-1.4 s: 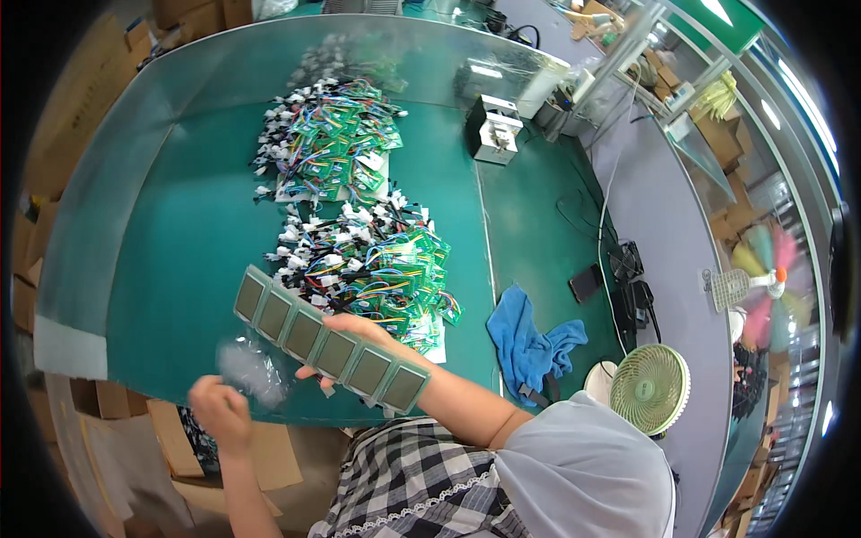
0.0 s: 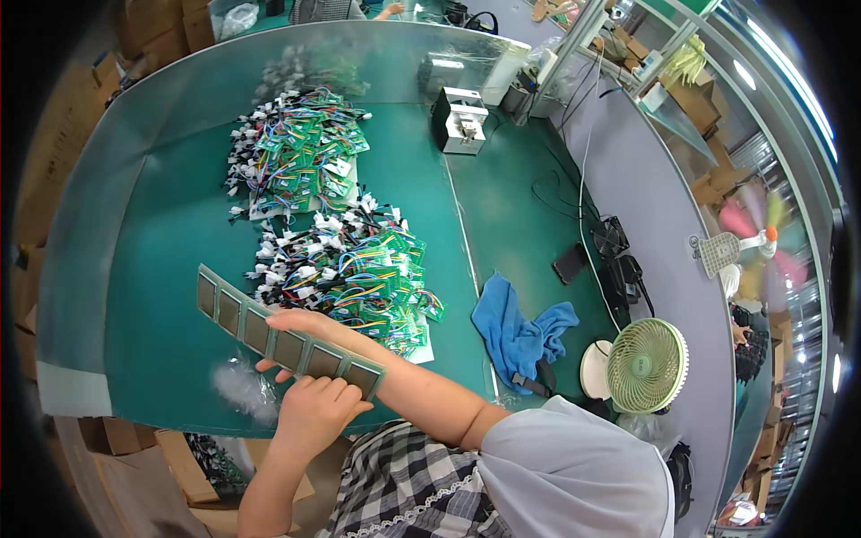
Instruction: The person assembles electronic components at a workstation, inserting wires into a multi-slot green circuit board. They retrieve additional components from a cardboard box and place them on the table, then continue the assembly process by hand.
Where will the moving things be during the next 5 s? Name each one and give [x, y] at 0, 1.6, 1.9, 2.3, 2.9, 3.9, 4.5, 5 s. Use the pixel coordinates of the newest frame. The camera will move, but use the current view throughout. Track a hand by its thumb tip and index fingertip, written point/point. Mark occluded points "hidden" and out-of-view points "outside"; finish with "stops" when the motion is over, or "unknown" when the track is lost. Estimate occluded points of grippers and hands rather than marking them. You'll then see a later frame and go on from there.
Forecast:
green circuit board strip with displays and wires: [285, 346] [293, 339] [296, 339] [292, 341] [296, 345] [296, 342] [243, 425] [342, 392]
left hand: [364, 409]/[345, 404] [359, 401]/[348, 401] [360, 400]/[350, 400] [359, 400]/[348, 399] [359, 401]/[352, 403] [355, 404]/[351, 400] [259, 397]/[264, 388] [343, 390]/[348, 357]
right hand: [271, 317]/[255, 328] [278, 310]/[260, 318] [280, 308]/[264, 317] [278, 313]/[264, 321] [281, 315]/[267, 326] [290, 310]/[267, 323] [316, 430]/[241, 418] [352, 336]/[345, 299]

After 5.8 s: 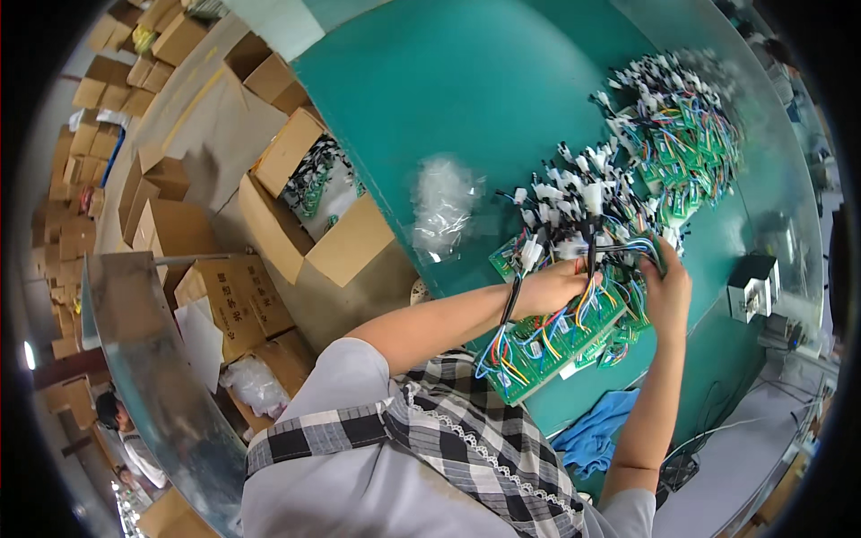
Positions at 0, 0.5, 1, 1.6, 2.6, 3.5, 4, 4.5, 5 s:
green circuit board strip with displays and wires: [581, 320] [611, 291] [592, 299] [597, 287] [584, 274] hidden hidden hidden hidden
pile of wired circuit boards on white sheet: [585, 229] [585, 229] [585, 229] [585, 229] [580, 266] [586, 260] [577, 243] stops
black waist bag: hidden hidden hidden hidden hidden hidden hidden [504, 494] [513, 511]
left hand: [605, 282]/[608, 276] [587, 286]/[575, 293] [577, 282]/[566, 295] [581, 277]/[574, 284] [512, 287]/[496, 286] [523, 270]/[517, 267] [502, 309]/[509, 308] [318, 269]/[324, 270] [335, 251]/[339, 254]
right hand: [645, 263]/[649, 240] [651, 264]/[669, 251] [620, 275]/[637, 267] [609, 274]/[624, 268] [640, 344]/[632, 338] [624, 319]/[628, 316] [661, 352]/[676, 355] [502, 332]/[509, 318] [508, 476]/[521, 491]

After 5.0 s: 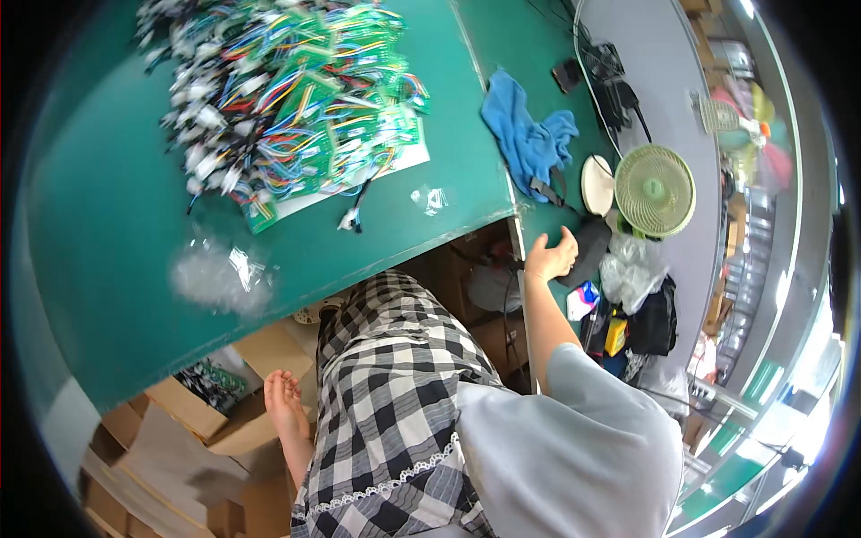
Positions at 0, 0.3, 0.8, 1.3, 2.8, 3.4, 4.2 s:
black waist bag: [587, 249] [585, 248] [588, 248] [536, 197] hidden hidden hidden
open cardboard box: [222, 390] [222, 390] [222, 390] [222, 390] [222, 368] [229, 362] [245, 348]
left hand: [275, 378]/[278, 373] [267, 344]/[271, 341] [282, 313]/[285, 311] [264, 369]/[267, 365] [220, 408]/[220, 402] [180, 412]/[177, 427] [197, 385]/[200, 389]
right hand: [545, 236]/[564, 228] [566, 248]/[587, 269] [587, 250]/[589, 266] [613, 254]/[617, 218] [236, 343]/[228, 338] [215, 331]/[223, 326] [199, 338]/[208, 337]

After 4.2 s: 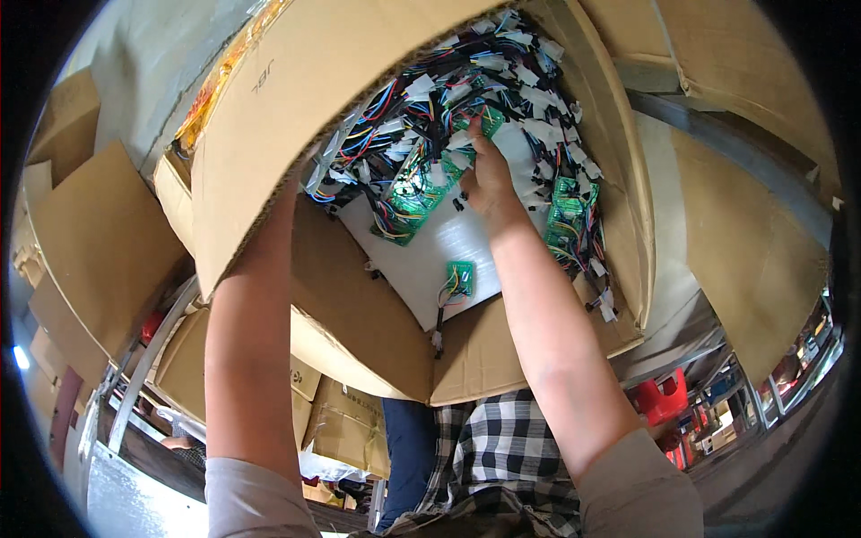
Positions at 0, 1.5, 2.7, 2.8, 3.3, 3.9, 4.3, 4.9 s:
open cardboard box: [424, 195] [393, 196] stops
bundle of wired circuit board strips: [410, 148] [516, 367] hidden hidden hidden hidden hidden hidden
small green circuit board with wire: [459, 280] [459, 280] [459, 280] [459, 280] [459, 280] [459, 280] [459, 280] [445, 258]
short green circuit board strip with wires: [570, 215] [570, 215] [570, 215] [570, 215] [570, 215] [570, 215] [570, 215] [533, 206]
left hand: [325, 82]/[306, 75] [401, 429]/[435, 340] unknown
right hand: [476, 118]/[460, 121] [507, 426]/[499, 401] unknown

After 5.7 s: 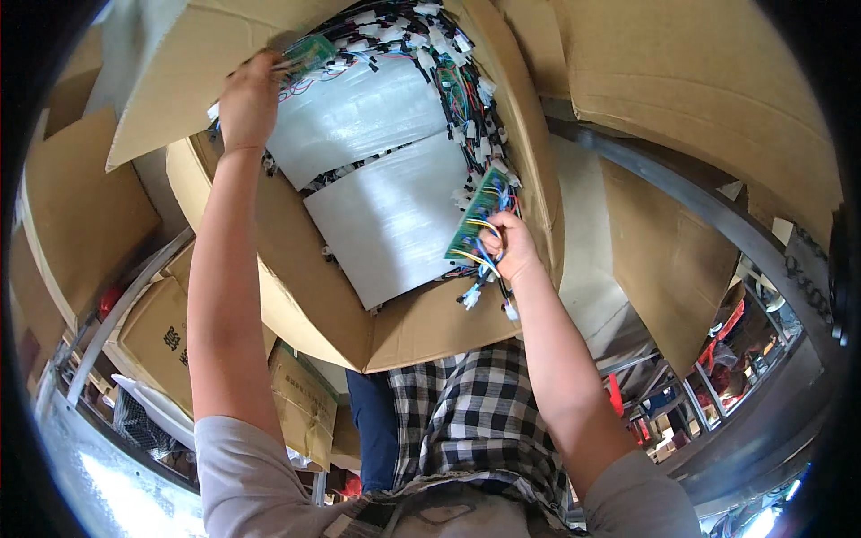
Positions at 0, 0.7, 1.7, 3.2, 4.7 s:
open cardboard box: [377, 182] [386, 184] [469, 412] stops
short green circuit board strip with wires: [479, 215] [396, 75] [420, 203] hidden hidden
bundle of wired circuit board strips: [390, 30] hidden [428, 168] hidden hidden
left hand: [272, 73]/[269, 56] [322, 94]/[325, 73] [373, 212]/[379, 171] outside unknown
right hand: [489, 216]/[496, 222] [417, 68]/[401, 58] [439, 176]/[417, 164] outside [759, 425]/[768, 425]

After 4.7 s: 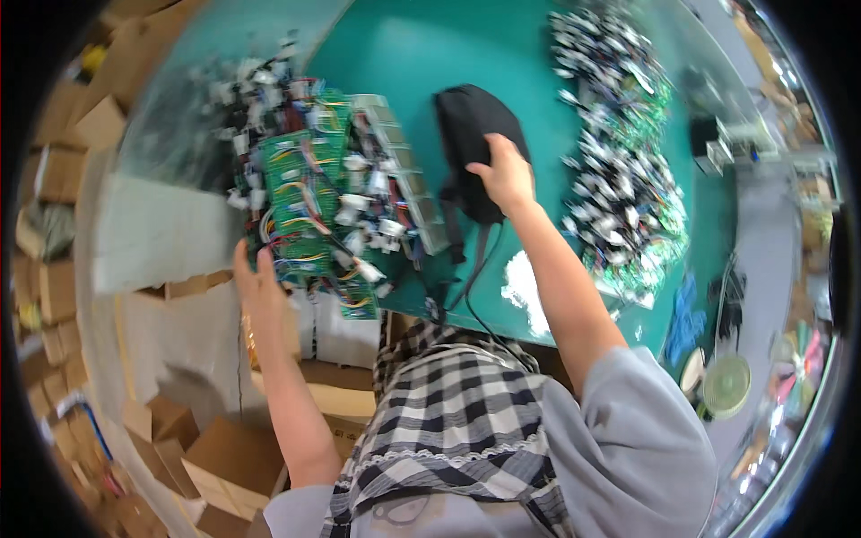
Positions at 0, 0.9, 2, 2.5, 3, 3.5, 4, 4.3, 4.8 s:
black waist bag: [480, 148] [712, 303] [674, 298] stops
bundle of wired circuit board strips: [303, 202] [320, 198] [292, 214] [346, 196] [364, 191] stops
green circuit board strip with displays and wires: [401, 172] [401, 172] [401, 172] [443, 166] [607, 132] [648, 291] [641, 318] stops
left hand: [261, 252]/[242, 241] [393, 285]/[359, 272] [260, 200]/[248, 201] [311, 188]/[289, 196] [338, 199]/[307, 187] [602, 233]/[579, 219] [573, 305]/[570, 285] [570, 306]/[569, 298] [562, 309]/[564, 303]
right hand: [471, 163]/[489, 137] [733, 306]/[734, 315] [649, 278]/[652, 265] [440, 192]/[460, 184] [606, 165]/[596, 144] [657, 264]/[602, 255] [627, 298]/[584, 289] [623, 308]/[585, 302] [624, 310]/[586, 308]

